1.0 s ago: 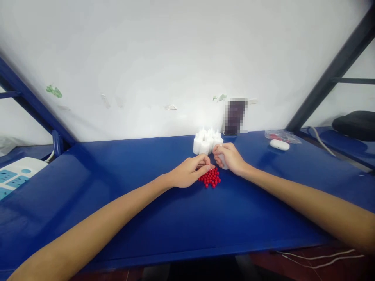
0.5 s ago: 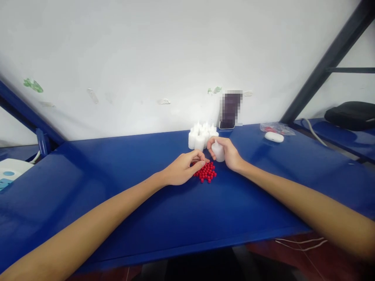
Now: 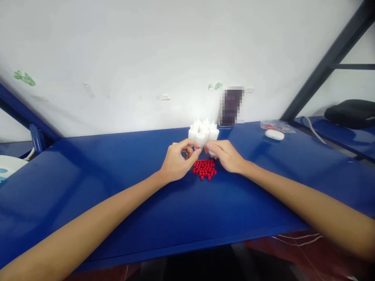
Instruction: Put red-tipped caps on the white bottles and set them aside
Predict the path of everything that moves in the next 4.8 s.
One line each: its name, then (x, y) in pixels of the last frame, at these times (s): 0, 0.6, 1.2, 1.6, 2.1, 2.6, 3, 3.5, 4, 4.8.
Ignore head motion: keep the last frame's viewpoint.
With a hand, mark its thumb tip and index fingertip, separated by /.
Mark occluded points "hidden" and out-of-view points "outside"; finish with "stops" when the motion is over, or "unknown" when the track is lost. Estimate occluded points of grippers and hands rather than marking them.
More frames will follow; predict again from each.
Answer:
white plastic bottle: (212, 151) (191, 150) (177, 148) stops
white plastic bottle: hidden hidden (213, 148) (214, 150) (215, 148) (211, 150) (211, 154) (192, 147) (176, 141) hidden
white plastic bottle: hidden hidden hidden hidden hidden hidden hidden hidden (219, 145) (213, 157)
small red cap: (199, 148) (184, 145) (174, 143) stops
left hand: (200, 151)/(199, 151) (204, 157)/(209, 154) (177, 143)/(173, 144) (190, 157)/(188, 159) (194, 164)/(198, 162) (200, 155)/(203, 151) (201, 158)/(206, 156) (206, 164)/(203, 165) (175, 135)/(166, 146) (211, 157)/(206, 153)
right hand: (209, 143)/(208, 155) (203, 153)/(211, 162) (209, 143)/(207, 150) (209, 143)/(211, 155) (211, 139)/(213, 152) (201, 157)/(205, 152) (201, 156)/(205, 159) (203, 160)/(208, 164) (209, 143)/(214, 153) (213, 157)/(213, 161)

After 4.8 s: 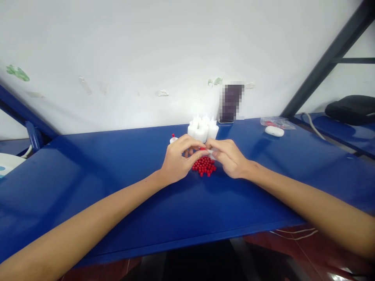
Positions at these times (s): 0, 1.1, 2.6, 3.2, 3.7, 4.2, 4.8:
white plastic bottle: (212, 154) (172, 133) hidden hidden hidden hidden hidden
white plastic bottle: hidden (225, 145) (212, 145) hidden hidden hidden (174, 123)
left hand: (210, 153)/(205, 150) (173, 126)/(167, 134) (198, 158)/(203, 157) (204, 149)/(207, 148) (206, 154)/(209, 153) (205, 152)/(209, 153) (169, 119)/(170, 119)
right hand: (212, 153)/(212, 157) (210, 145)/(215, 147) (210, 138)/(211, 148) (208, 144)/(210, 153) (204, 150)/(206, 158) (203, 149)/(203, 156) (208, 142)/(206, 142)

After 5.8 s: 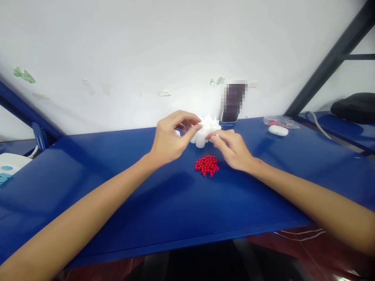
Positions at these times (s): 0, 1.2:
white plastic bottle: (214, 139) (217, 152)
left hand: (199, 126)/(199, 124) (214, 141)/(214, 139)

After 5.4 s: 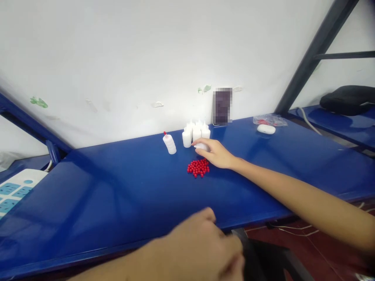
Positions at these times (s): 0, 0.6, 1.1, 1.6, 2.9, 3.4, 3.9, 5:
white plastic bottle: (201, 147) (201, 147) (201, 147) (200, 148) (198, 152) (198, 152) (198, 152) (196, 164)
left hand: (220, 235)/(213, 241) (191, 170)/(184, 166) unknown
right hand: (196, 149)/(191, 146) (196, 150)/(190, 148) (196, 151)/(190, 149) (196, 151)/(192, 150) (196, 154)/(192, 153) (196, 154)/(192, 154) (196, 154)/(192, 154) (192, 170)/(203, 168)

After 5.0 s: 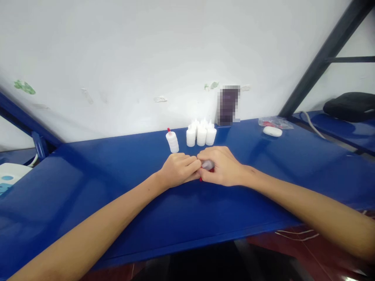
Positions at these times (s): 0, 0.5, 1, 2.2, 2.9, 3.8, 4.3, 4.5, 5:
white plastic bottle: (207, 165) (196, 152) (186, 155) (184, 152) stops
white plastic bottle: hidden hidden hidden (209, 142) (210, 150) hidden hidden (208, 155) (187, 149)
left hand: (204, 171)/(192, 172) (193, 151)/(183, 162) (192, 148)/(180, 160) (178, 136)/(170, 153) (192, 143)/(181, 155) (205, 165)/(203, 166) (204, 164)/(208, 161) (198, 156)/(200, 156) (189, 145)/(186, 146)
right hand: (199, 171)/(211, 169) (203, 145)/(200, 147) (203, 146)/(203, 154) (206, 144)/(201, 143) (203, 154)/(196, 150) (196, 167)/(191, 160) (204, 161)/(188, 150) (203, 160)/(194, 144) (209, 142)/(203, 136)

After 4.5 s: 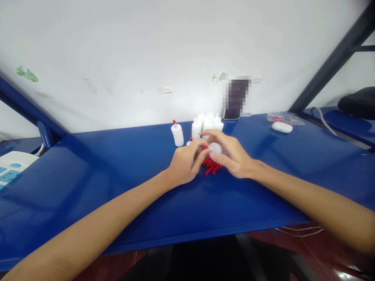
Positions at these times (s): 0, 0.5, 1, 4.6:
white plastic bottle: (215, 148) (192, 142) hidden hidden
white plastic bottle: hidden hidden (218, 130) (224, 144)
left hand: (205, 149)/(206, 149) (194, 138)/(191, 139) (184, 132)/(181, 124) (269, 264)/(299, 273)
right hand: (210, 153)/(200, 136) (216, 135)/(209, 129) (216, 139)/(215, 148) (216, 155)/(212, 154)

